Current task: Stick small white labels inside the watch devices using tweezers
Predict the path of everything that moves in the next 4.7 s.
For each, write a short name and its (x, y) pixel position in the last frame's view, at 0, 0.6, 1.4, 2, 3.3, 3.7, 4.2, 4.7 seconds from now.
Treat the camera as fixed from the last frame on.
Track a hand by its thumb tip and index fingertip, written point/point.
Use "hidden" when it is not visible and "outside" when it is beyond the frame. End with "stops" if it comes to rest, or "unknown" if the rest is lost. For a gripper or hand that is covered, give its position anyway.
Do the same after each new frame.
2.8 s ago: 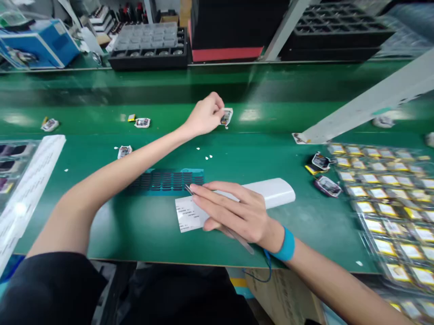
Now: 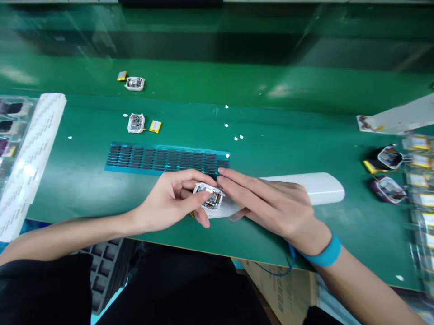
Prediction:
metal tweezers: (236, 215) (226, 230) (262, 211) (271, 167) (269, 177) (269, 178) (321, 188) (267, 159)
white watch case with yellow battery: (209, 197) (204, 199) (209, 201) (199, 214) (215, 205) (216, 208) (213, 203) (215, 192)
left hand: (217, 196)/(217, 188) (213, 198)/(205, 196) (218, 199)/(215, 193) (202, 215)/(210, 220) (221, 223)/(223, 201) (221, 225)/(223, 202) (209, 201)/(222, 201) (213, 191)/(218, 187)
right hand: (237, 193)/(219, 180) (230, 206)/(211, 187) (234, 196)/(218, 189) (245, 169)/(241, 190) (235, 184)/(227, 200) (235, 185)/(232, 207) (257, 179)/(240, 181) (242, 160)/(234, 166)

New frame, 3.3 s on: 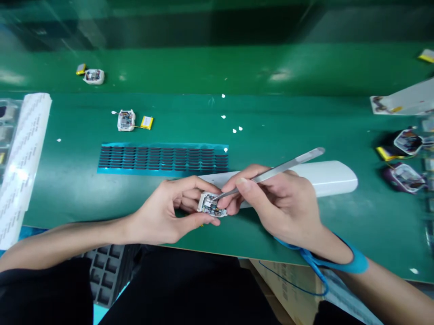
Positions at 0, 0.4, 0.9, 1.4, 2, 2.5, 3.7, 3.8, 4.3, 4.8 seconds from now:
metal tweezers: (270, 173) (270, 175) (333, 184) (268, 152) (304, 168) (275, 232) (262, 229) (260, 229) (266, 225) (266, 226)
white watch case with yellow battery: (212, 205) (214, 207) (209, 204) (215, 191) hidden (191, 162) (184, 165) (184, 166) (186, 163) (150, 71)
left hand: (220, 223)/(222, 200) (219, 226)/(221, 201) (206, 200)/(220, 200) (211, 188)/(216, 184) (202, 191)/(216, 198) (203, 166)/(194, 169) (210, 166)/(188, 151) (212, 170)/(188, 153) (208, 174)/(195, 157) (138, 84)/(133, 86)
right hand: (232, 182)/(225, 200) (233, 183)/(230, 207) (256, 175)/(238, 179) (241, 154)/(232, 161) (264, 158)/(252, 137) (242, 198)/(218, 191) (224, 199)/(204, 193) (223, 200)/(204, 194) (231, 192)/(209, 178) (232, 189)/(216, 185)

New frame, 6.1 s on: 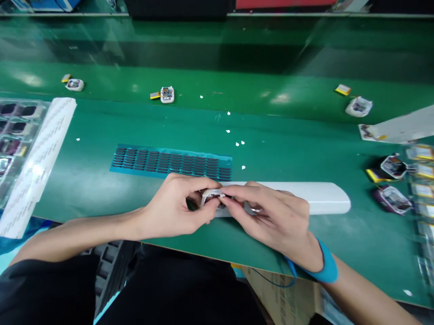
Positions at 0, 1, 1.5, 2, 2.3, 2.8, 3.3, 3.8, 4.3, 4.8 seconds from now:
metal tweezers: (252, 209) (247, 211) (249, 211) (242, 223) (255, 198) (235, 221) (245, 217) (261, 218) (286, 183) (254, 190)
white watch case with yellow battery: (213, 198) (205, 189) (207, 193) (207, 202) (207, 198) (208, 196) (209, 207) (211, 205) (209, 202) (214, 206)
left hand: (216, 202)/(222, 205) (211, 192)/(217, 190) (210, 195)/(222, 188) (214, 206)/(222, 206) (212, 201)/(217, 194) (210, 200)/(207, 190) (208, 207)/(201, 211) (219, 212)/(222, 204) (208, 204)/(211, 205) (210, 210)/(211, 215)
right hand: (226, 197)/(223, 193) (228, 193)/(216, 188) (234, 193)/(220, 192) (236, 203)/(217, 192) (253, 189)/(235, 170) (233, 203)/(218, 191) (227, 205)/(213, 198) (226, 203)/(219, 202) (277, 162)/(249, 191) (237, 183)/(231, 206)

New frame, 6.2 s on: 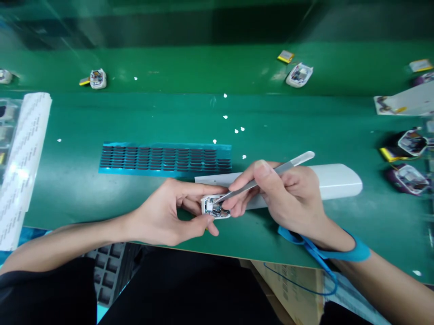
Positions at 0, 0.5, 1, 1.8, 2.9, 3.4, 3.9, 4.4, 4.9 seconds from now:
metal tweezers: (264, 177) (263, 178) (314, 171) (275, 161) (297, 204) (293, 213) (314, 227) (312, 216) (302, 223)
white watch case with yellow battery: (215, 206) (216, 207) (217, 206) (218, 187) (177, 140) (204, 164) (202, 194) (189, 164) (185, 153)
left hand: (214, 221)/(239, 196) (213, 221)/(239, 198) (206, 202)/(225, 190) (206, 181)/(217, 181) (179, 151)/(185, 142) (207, 176)/(211, 167) (209, 193)/(216, 193) (195, 164)/(195, 167) (189, 152)/(195, 162)
right hand: (253, 166)/(231, 191) (251, 165)/(230, 194) (312, 160)/(258, 173) (254, 162)/(237, 165) (259, 184)/(256, 170) (256, 191)/(255, 170) (265, 196)/(272, 184) (264, 187)/(272, 173) (264, 193)/(255, 179)

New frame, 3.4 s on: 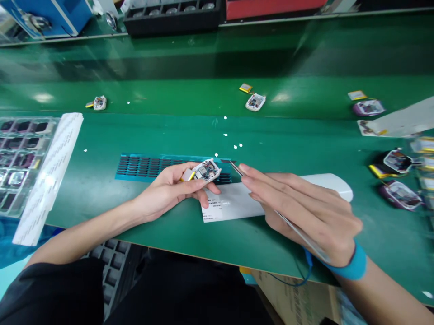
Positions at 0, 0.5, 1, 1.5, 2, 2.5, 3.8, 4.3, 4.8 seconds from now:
metal tweezers: (279, 214) (294, 224) (293, 216) (287, 222) (253, 244) (245, 246) (244, 230) (276, 243) (246, 208)
white watch case with yellow battery: (207, 171) (205, 190) (196, 170) (192, 163) (193, 170) (195, 175) (150, 101) stops
white watch case with yellow battery: (256, 102) (256, 102) (256, 102) (256, 102) (256, 102) (256, 102) (256, 102) (209, 118) (214, 191)
left hand: (209, 183)/(213, 176) (211, 197)/(217, 197) (200, 172)/(200, 175) (195, 163)/(200, 172) (209, 172)/(192, 176) (212, 181)/(192, 185) (208, 100)/(218, 81) (216, 113)/(205, 111) (219, 193)/(232, 179)
right hand: (252, 199)/(245, 177) (259, 202)/(256, 187) (259, 195)/(257, 179) (259, 200)/(247, 185) (241, 223)/(217, 206) (232, 225)/(211, 210) (233, 209)/(215, 200) (245, 205)/(230, 192) (229, 193)/(224, 182)

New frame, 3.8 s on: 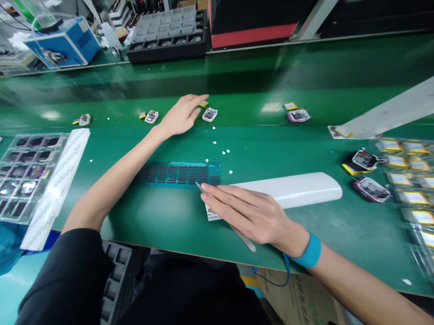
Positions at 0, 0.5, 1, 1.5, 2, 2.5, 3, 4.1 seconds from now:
metal tweezers: (229, 223) (254, 231) (231, 204) (227, 215) (226, 233) (236, 202) (234, 215) (222, 218)
white watch case with yellow battery: (210, 115) (193, 130) (203, 190) (200, 196) (201, 206) (199, 205) (198, 202) (199, 194)
left hand: (199, 114)/(207, 99) (202, 126)/(194, 124) (208, 192)/(218, 180) (203, 198)/(220, 186) (203, 205)/(218, 193) (211, 203)/(212, 203) (211, 200)/(212, 199) (208, 194)/(201, 190)
right hand: (219, 206)/(205, 199) (228, 200)/(215, 191) (218, 193)/(212, 183) (218, 199)/(208, 192) (217, 210)/(211, 206) (218, 198)/(213, 198) (219, 197)/(211, 196) (228, 200)/(210, 188)

